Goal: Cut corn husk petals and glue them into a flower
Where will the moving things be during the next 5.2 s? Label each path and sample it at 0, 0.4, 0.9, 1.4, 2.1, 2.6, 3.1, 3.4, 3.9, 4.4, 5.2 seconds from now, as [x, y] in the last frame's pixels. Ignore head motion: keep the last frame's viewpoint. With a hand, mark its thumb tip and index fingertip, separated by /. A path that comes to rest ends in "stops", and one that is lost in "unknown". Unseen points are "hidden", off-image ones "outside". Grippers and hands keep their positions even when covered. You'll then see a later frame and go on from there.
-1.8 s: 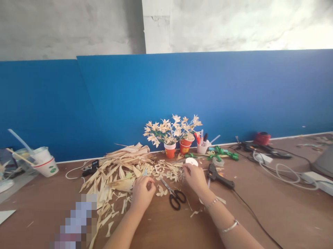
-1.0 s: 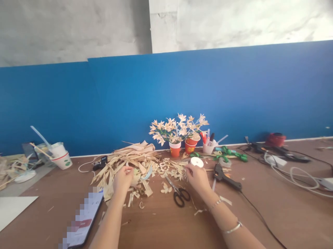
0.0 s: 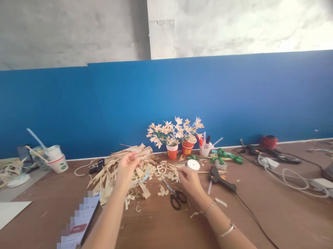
thin corn husk strip: [139, 156] [166, 178] [167, 182] [167, 185] [166, 188] [167, 187] [168, 186] [167, 187] [167, 188] [167, 188] [162, 176]
left hand: [140, 160]/[139, 155] [166, 179]/[164, 176] [168, 184]/[167, 189] [168, 186]/[166, 190] [167, 186]/[165, 190] [164, 189]/[164, 191] [167, 187]/[167, 189] [166, 189]/[166, 192] [165, 190]/[166, 193] [163, 189]/[164, 191] [155, 176]/[156, 180]
right hand: [179, 172]/[175, 172] [168, 177]/[167, 181] [166, 180]/[167, 183] [166, 182]/[170, 188] [167, 187]/[169, 190] [169, 189]/[170, 190] [167, 185]/[171, 188] [168, 188]/[170, 190] [168, 191]/[169, 191] [167, 190]/[169, 191] [170, 178]/[171, 180]

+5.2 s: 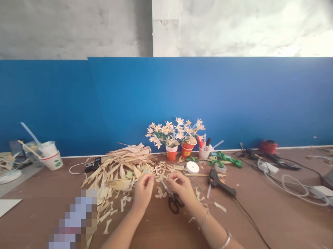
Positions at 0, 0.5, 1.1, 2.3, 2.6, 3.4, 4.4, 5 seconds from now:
thin corn husk strip: [160, 178] [159, 183] [160, 185] [164, 185] [163, 185] [162, 183] stops
left hand: [153, 177]/[155, 181] [161, 180]/[159, 187] [161, 180]/[160, 188] [162, 187]/[166, 190] [161, 186]/[163, 189] [158, 184]/[160, 185] [160, 187]/[163, 189] [159, 185]/[161, 189]
right hand: [169, 179]/[170, 182] [165, 189]/[158, 186] [164, 190]/[158, 191] [165, 183]/[166, 187] [163, 186]/[163, 187] [163, 183]/[166, 188] [164, 186]/[165, 190] [167, 186]/[164, 186]

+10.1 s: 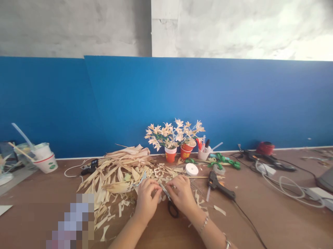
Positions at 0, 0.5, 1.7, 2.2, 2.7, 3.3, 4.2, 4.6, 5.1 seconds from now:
left hand: [160, 188]/[161, 191] [162, 187]/[162, 190] [166, 190]/[166, 195] [165, 191]/[166, 198] [167, 191]/[166, 196] [169, 191]/[167, 198] [163, 186]/[162, 190] [169, 190]/[167, 196] [168, 190]/[166, 196]
right hand: [168, 185]/[167, 189] [165, 191]/[165, 195] [166, 185]/[166, 191] [169, 183]/[170, 189] [168, 181]/[168, 189] [165, 186]/[170, 193] [177, 177]/[175, 171] [164, 188]/[166, 193] [166, 187]/[165, 187]

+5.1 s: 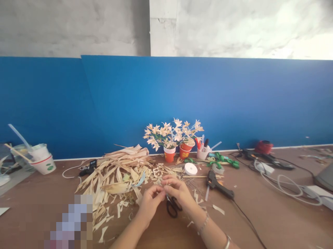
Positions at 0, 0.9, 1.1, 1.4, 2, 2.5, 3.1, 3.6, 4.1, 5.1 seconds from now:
black hot glue gun: [214, 183] [214, 183] [214, 183] [214, 183] [214, 183] [212, 178] [215, 172] [173, 190] [174, 191] [174, 192]
thin corn husk strip: [164, 187] [166, 187] [165, 188] [165, 189] [165, 190] [163, 189] [160, 185] stops
left hand: [167, 190]/[165, 196] [166, 195]/[166, 190] [167, 192]/[166, 197] [167, 194]/[166, 199] [164, 192]/[163, 197] [162, 188]/[163, 192] [159, 185]/[159, 189] [156, 183]/[156, 187] stops
right hand: [165, 187]/[164, 187] [167, 184]/[171, 190] [163, 188]/[167, 192] [165, 186]/[165, 188] [166, 183]/[166, 187] [205, 175]/[203, 172] [211, 175]/[210, 171] [169, 189]/[171, 191] [169, 191]/[173, 194] [170, 192]/[172, 195]

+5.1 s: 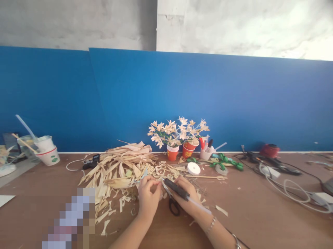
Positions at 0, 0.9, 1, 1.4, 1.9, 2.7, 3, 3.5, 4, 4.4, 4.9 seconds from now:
black hot glue gun: [178, 190] [178, 190] [178, 190] [178, 190] [179, 189] [206, 179] [209, 181] stops
small corn husk petal: hidden hidden hidden hidden hidden hidden hidden hidden [166, 171] [165, 178] [164, 180]
left hand: [158, 182]/[160, 186] [158, 182]/[160, 186] [159, 182]/[160, 186] [159, 182]/[160, 186] [159, 182]/[161, 184] [155, 180]/[155, 181] [155, 179]/[156, 181] [156, 180]/[156, 181] [157, 181]/[158, 183] [158, 182]/[160, 184] [160, 184]/[161, 186]
right hand: [172, 190]/[175, 193] [172, 189]/[175, 192] [172, 189]/[175, 193] [173, 189]/[176, 193] [172, 188]/[175, 192] [210, 187]/[203, 178] [217, 188]/[213, 180] [168, 195]/[165, 194] [169, 177]/[165, 176] [167, 177]/[168, 178] [167, 179]/[166, 179]

